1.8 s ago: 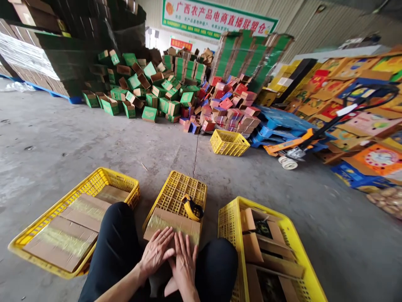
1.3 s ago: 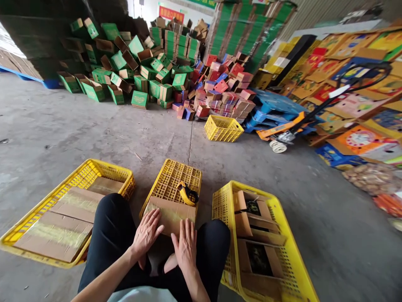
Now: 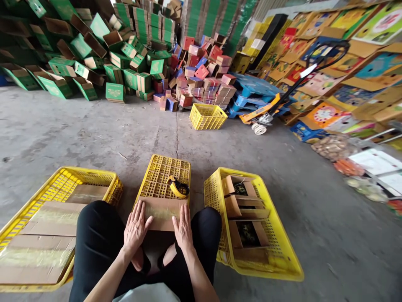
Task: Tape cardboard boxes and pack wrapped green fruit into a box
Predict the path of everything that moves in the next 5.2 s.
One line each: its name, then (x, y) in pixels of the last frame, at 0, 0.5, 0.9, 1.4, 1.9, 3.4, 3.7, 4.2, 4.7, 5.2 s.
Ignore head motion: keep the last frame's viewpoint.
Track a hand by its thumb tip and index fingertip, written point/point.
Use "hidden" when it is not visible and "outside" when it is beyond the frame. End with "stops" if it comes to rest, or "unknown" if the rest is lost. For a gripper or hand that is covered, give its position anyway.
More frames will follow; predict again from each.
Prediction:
left hand: (150, 218)/(143, 203) (154, 218)/(151, 205) (154, 220)/(154, 206) (156, 216)/(152, 203) (159, 233)/(161, 216) (149, 233)/(150, 218) (141, 231)/(140, 216) (136, 223)/(139, 214) (136, 220)/(136, 208) (144, 222)/(141, 208)
right hand: (174, 218)/(184, 206) (159, 221)/(166, 206) (165, 220)/(169, 206) (170, 223)/(182, 209) (171, 225)/(180, 210) (161, 234)/(163, 218) (168, 235)/(180, 219) (139, 236)/(143, 217) (138, 222)/(131, 211) (143, 217)/(141, 205)

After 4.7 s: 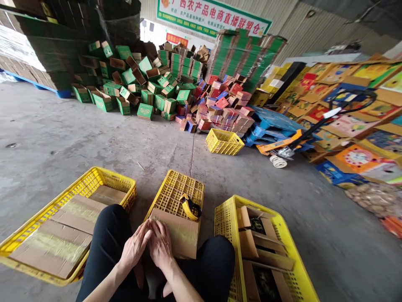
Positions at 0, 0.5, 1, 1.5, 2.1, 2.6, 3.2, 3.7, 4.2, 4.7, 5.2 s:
left hand: (148, 233)/(150, 220) (155, 237)/(154, 221) (167, 238)/(165, 220) (169, 240)/(168, 222) (184, 251)/(184, 231) (172, 242)/(168, 223) (166, 249)/(165, 228) (170, 255)/(174, 238) (163, 246)/(163, 228) (175, 248)/(177, 229) (167, 240)/(170, 225)
right hand: (150, 236)/(146, 222) (154, 232)/(155, 218) (168, 234)/(169, 220) (186, 242)/(195, 230) unknown

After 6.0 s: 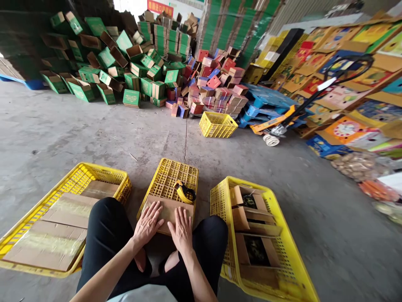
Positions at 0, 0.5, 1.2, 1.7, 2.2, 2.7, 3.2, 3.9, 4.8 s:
left hand: (162, 220)/(163, 206) (160, 219)/(159, 205) (153, 217)/(155, 205) (158, 217)/(162, 205) (162, 217)/(168, 206) (156, 214)/(156, 200) (160, 220)/(161, 206) (163, 222)/(161, 205) (159, 227)/(166, 215)
right hand: (170, 223)/(176, 209) (172, 223)/(179, 209) (174, 222)/(182, 209) (164, 221)/(169, 208) (165, 216)/(169, 204) (170, 220)/(176, 206) (170, 223)/(179, 209) (170, 229)/(179, 213) (176, 237)/(177, 217)

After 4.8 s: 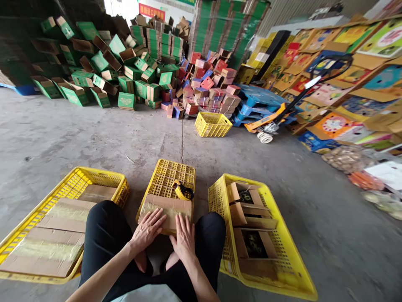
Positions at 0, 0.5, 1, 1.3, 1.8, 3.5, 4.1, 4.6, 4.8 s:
left hand: (159, 226)/(165, 214) (159, 221)/(161, 211) (162, 208)/(164, 201) (165, 206)/(167, 196) (155, 204)/(154, 193) (155, 221)/(151, 205) (167, 223)/(163, 206) (165, 214)/(161, 200) (170, 214)/(170, 201)
right hand: (176, 234)/(177, 215) (177, 219)/(182, 208) (172, 205)/(181, 196) (171, 203)/(179, 195) (183, 204)/(193, 196) (179, 221)/(187, 209) (165, 222)/(167, 208) (169, 214)/(172, 202) (164, 216)/(164, 202)

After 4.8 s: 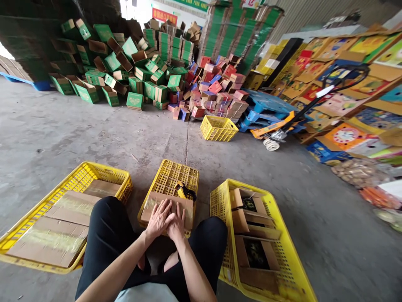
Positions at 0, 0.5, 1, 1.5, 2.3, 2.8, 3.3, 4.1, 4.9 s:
small taped cardboard box: (168, 211) (170, 212) (176, 207) (184, 213) (179, 210) (179, 209) (182, 210) (182, 207) (182, 211)
left hand: (172, 216)/(172, 203) (153, 210)/(150, 199) (180, 221)/(183, 204) (188, 231)/(193, 215) (175, 215)/(179, 203) (171, 209)/(177, 201) (171, 218)/(175, 201) (173, 221)/(168, 200) (178, 214)/(183, 203)
right hand: (165, 217)/(166, 203) (191, 212)/(192, 206) unknown

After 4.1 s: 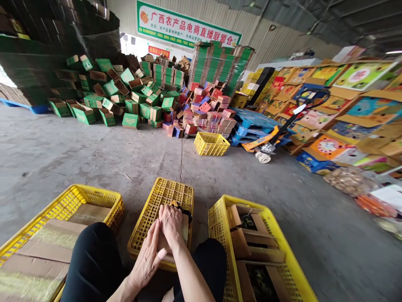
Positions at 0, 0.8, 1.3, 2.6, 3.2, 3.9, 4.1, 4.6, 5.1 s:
left hand: (163, 247)/(157, 223) (168, 239)/(173, 225) (168, 241)/(175, 228) (170, 236)/(173, 220) (161, 241)/(163, 223) (167, 245)/(168, 227) (169, 243)/(170, 225) (170, 237)/(174, 223) (170, 237)/(174, 220)
right hand: (163, 207)/(163, 210) (173, 235)/(171, 223) (177, 243)/(176, 227) (173, 237)/(175, 221) (180, 240)/(189, 225) (180, 242)/(185, 227) (176, 242)/(181, 226) (186, 233)/(178, 222) (183, 261)/(174, 239)

